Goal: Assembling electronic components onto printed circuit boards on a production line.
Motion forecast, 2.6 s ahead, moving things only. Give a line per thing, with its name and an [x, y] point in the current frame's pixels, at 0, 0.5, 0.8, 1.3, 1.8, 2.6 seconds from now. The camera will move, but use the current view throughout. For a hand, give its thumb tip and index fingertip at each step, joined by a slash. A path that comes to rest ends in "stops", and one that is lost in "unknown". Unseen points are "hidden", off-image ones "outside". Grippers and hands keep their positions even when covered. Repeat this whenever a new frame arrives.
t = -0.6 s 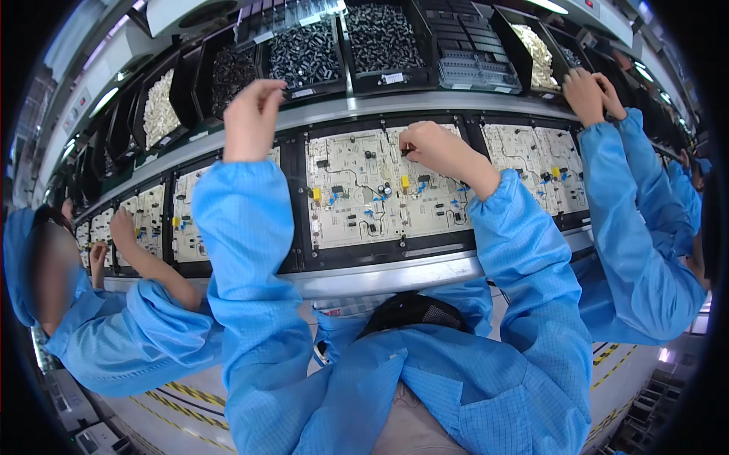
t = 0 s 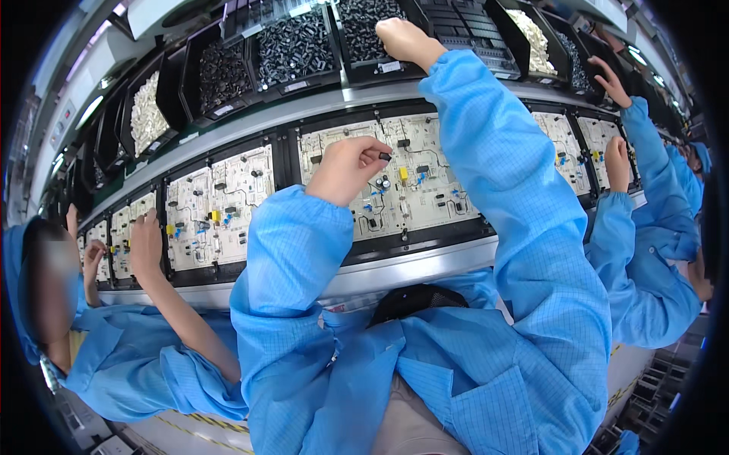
black cylindrical capacitor: [385, 156] [391, 173] [385, 170] [388, 171] [385, 176] [379, 185]
left hand: [381, 166]/[384, 152] [387, 180]/[388, 168] [380, 179]/[380, 167] [382, 176]/[380, 165] [378, 171]/[380, 166] [377, 168]/[379, 160]
right hand: [385, 38]/[381, 35] [597, 48]/[588, 43] [498, 60]/[491, 57] [482, 71]/[476, 69] [484, 87]/[478, 82] [441, 133]/[438, 128]

